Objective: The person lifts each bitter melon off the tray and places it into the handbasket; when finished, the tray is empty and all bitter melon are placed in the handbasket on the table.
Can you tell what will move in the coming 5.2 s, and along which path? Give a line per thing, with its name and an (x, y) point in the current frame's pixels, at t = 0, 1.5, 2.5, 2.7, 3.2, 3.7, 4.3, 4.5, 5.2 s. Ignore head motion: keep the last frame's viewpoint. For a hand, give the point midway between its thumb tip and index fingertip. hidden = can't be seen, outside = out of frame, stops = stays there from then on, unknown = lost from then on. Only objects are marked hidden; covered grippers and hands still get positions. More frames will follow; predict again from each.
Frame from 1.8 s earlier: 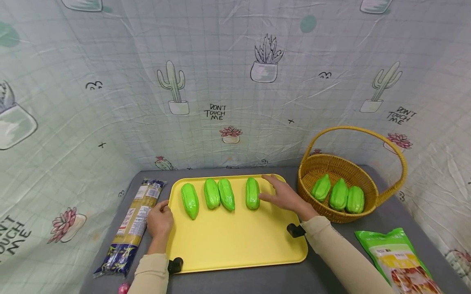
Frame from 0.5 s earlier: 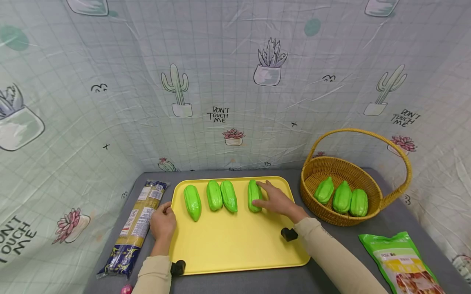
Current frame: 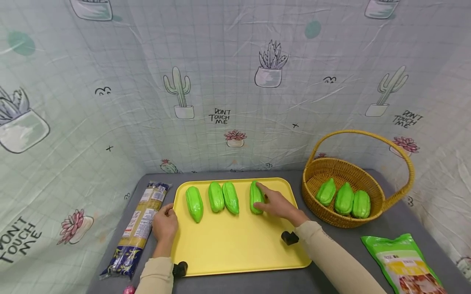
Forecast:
green bitter melon: (256, 198) (267, 190) (293, 180) (298, 179) (313, 179) stops
right hand: (253, 193) (261, 190) (288, 181) (294, 180) (310, 178) (316, 176) (314, 175) stops

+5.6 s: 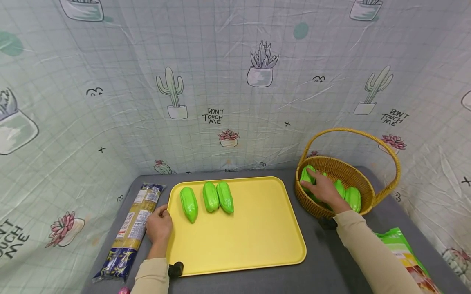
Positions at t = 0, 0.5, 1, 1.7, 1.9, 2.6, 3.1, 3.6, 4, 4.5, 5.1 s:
right hand: (303, 176) (304, 176) (304, 177) (302, 177) (299, 174) (256, 181) (229, 194) (220, 196) stops

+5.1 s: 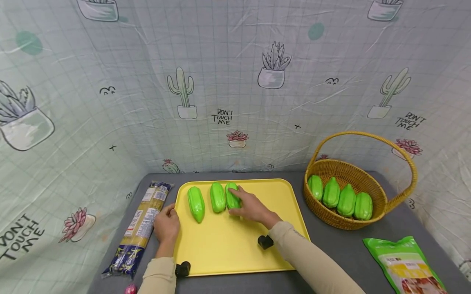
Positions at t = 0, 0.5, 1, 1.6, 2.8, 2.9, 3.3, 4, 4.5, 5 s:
green bitter melon: (233, 198) (236, 196) (244, 191) (266, 182) (323, 182) (327, 183) (345, 188) (354, 194) (357, 195) (358, 194)
right hand: (227, 200) (231, 199) (240, 194) (263, 186) (320, 184) (324, 184) (341, 187) (349, 191) stops

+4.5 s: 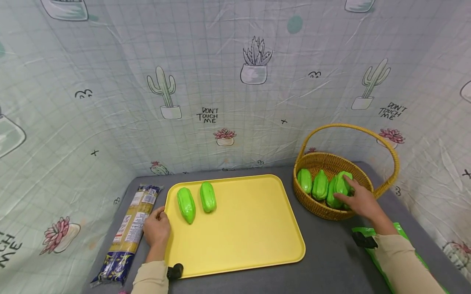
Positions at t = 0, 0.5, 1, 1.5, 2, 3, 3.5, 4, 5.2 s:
right hand: (338, 184) (339, 184) (340, 186) (328, 182) (301, 180) (247, 184) (234, 189) (218, 196) (200, 198)

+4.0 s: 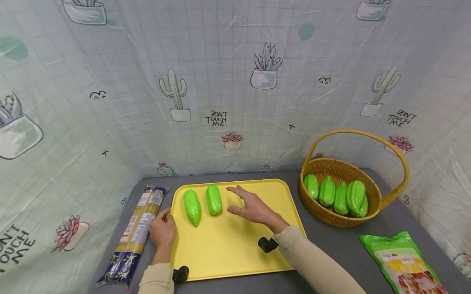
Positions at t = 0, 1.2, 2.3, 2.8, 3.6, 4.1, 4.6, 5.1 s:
green bitter melon: (214, 200) (214, 200) (214, 201) (215, 200) (224, 196) (238, 191) (261, 184) (279, 183)
right hand: (225, 199) (207, 201) (207, 204) (208, 204) (217, 202) (231, 196) (255, 190) (274, 188)

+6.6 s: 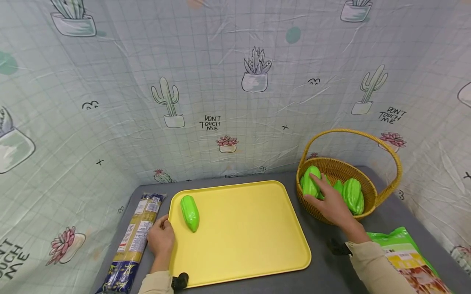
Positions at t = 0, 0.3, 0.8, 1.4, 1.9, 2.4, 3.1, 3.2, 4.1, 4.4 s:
green bitter melon: (311, 183) (315, 183) (322, 185) (328, 187) (330, 188) (330, 189) (331, 189) (331, 189) stops
right hand: (306, 185) (310, 185) (316, 185) (323, 187) (324, 187) (325, 187) (327, 187) (327, 186) (299, 182) (277, 185)

